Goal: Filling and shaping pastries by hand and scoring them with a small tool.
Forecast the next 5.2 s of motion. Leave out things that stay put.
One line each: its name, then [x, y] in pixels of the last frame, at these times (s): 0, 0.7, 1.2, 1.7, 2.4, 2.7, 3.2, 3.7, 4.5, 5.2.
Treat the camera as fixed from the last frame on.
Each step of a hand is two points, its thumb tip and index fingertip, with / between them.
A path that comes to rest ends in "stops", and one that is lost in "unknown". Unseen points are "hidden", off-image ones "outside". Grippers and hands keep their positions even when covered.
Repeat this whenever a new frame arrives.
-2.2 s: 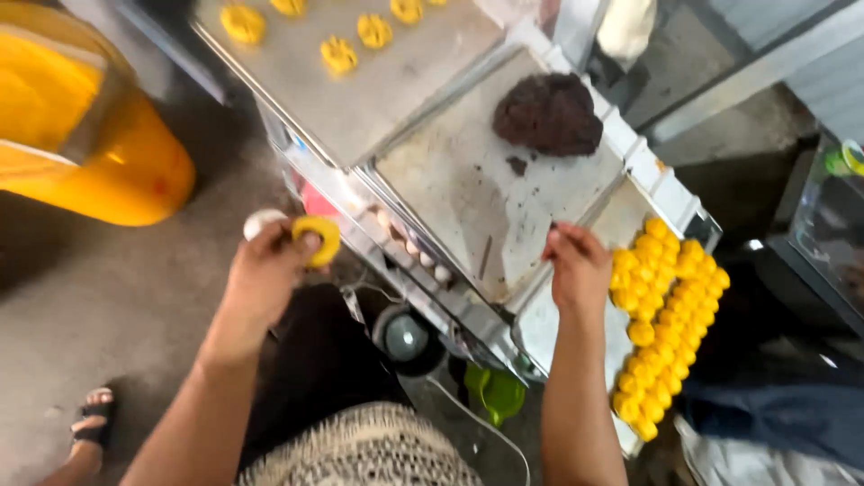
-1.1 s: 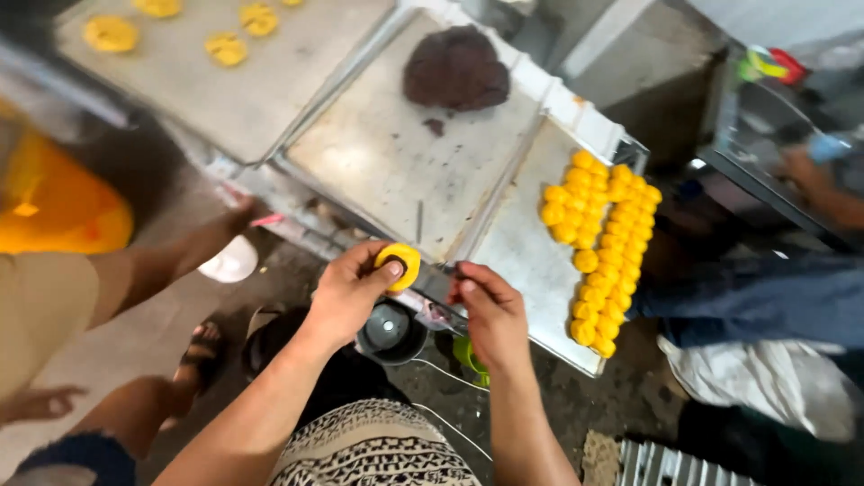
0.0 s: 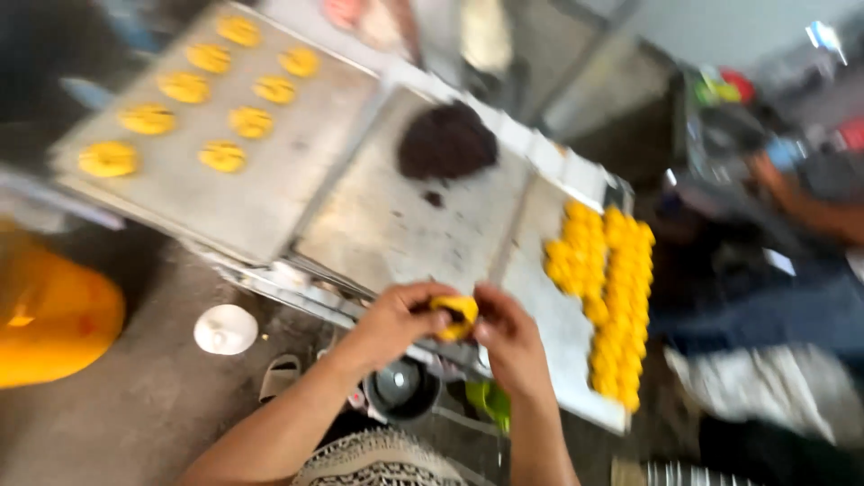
yellow dough pastry: [455, 317] [409, 282] [360, 265] [360, 251] [357, 244] [357, 252] [360, 253] [363, 252] [366, 250] [376, 241]
small piece of dark filling: [455, 317] [404, 280] [364, 265] hidden hidden hidden hidden hidden hidden hidden
left hand: [445, 321]/[456, 295] [366, 314]/[389, 257] [346, 267]/[351, 247] [357, 260]/[362, 251] [356, 258]/[358, 254] [353, 258]/[358, 246] [360, 267]/[355, 246] [365, 298]/[367, 243] [363, 260]/[365, 247] [381, 248]/[380, 226]
right hand: [474, 331]/[479, 295] [418, 307]/[437, 258] [359, 286]/[373, 248] [358, 261]/[363, 246] [358, 263]/[362, 249] [357, 265]/[360, 250] [363, 255]/[367, 244] [420, 315]/[444, 296] [415, 327]/[418, 319] [454, 311]/[456, 305]

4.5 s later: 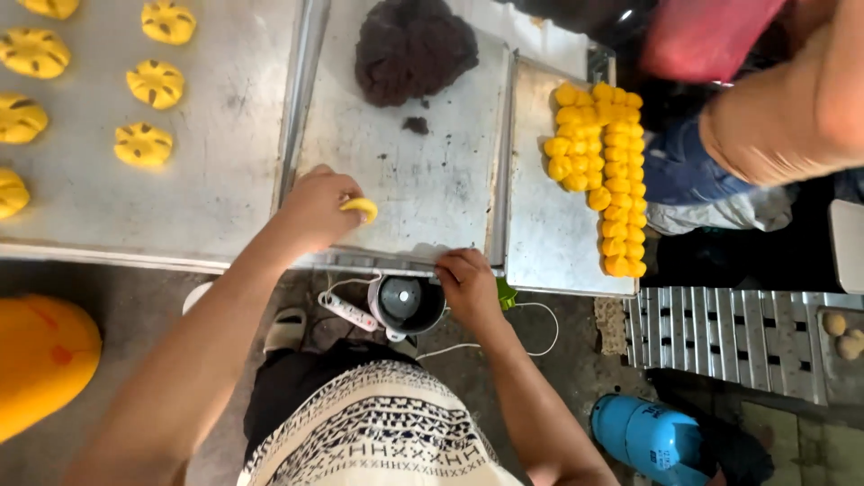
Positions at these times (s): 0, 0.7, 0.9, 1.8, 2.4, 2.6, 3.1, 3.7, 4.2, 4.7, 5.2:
yellow dough pastry: [359, 209] [382, 209] [390, 211] [389, 231] [402, 244] [407, 259] [418, 258] [410, 271] [417, 288] [429, 284] [450, 304]
small metal scoring blade: hidden hidden [457, 209] [441, 241] [426, 271] [432, 269] [454, 278] [455, 272] [449, 287] [488, 312] [449, 305]
left hand: [360, 223]/[356, 206] [391, 217]/[379, 189] [397, 217]/[376, 173] [400, 232]/[380, 200] [413, 251]/[398, 224] [413, 270]/[397, 230] [426, 266]/[420, 238] [420, 272]/[415, 225] [425, 295]/[425, 245] [434, 287]/[427, 262] [454, 315]/[455, 274]
right hand: [435, 273]/[435, 265] [473, 250]/[473, 244] [451, 233]/[461, 220] [420, 246]/[415, 241] [446, 265]/[437, 267] [457, 266]/[447, 266] [482, 278]/[476, 277] [477, 273]/[471, 272] [466, 285]/[457, 288] [496, 302]/[495, 302] [479, 303]/[473, 300]

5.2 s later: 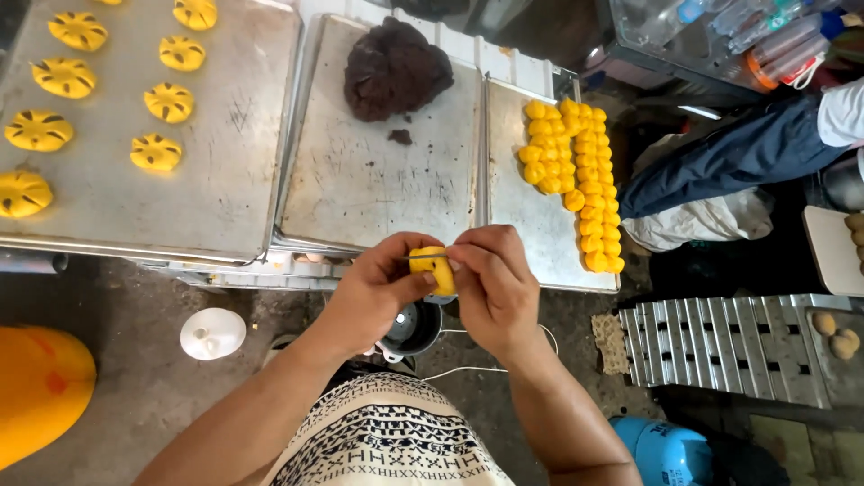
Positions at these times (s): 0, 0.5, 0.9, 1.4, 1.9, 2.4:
yellow dough pastry: [433, 270] [426, 262] [422, 255] [427, 261] [178, 213] [134, 197]
small metal scoring blade: [429, 257] [444, 262] [466, 262] [452, 253] [427, 241] [404, 231]
left hand: [437, 278]/[437, 244] [431, 270]/[424, 235] [427, 256]/[419, 232] [433, 265]/[422, 223] [175, 224]/[161, 195] [163, 207]/[128, 177]
right hand: [455, 253]/[450, 251] [469, 256]/[464, 257] [479, 262]/[478, 260] [465, 252]/[462, 249] [437, 258]/[436, 249] [415, 249]/[418, 239]

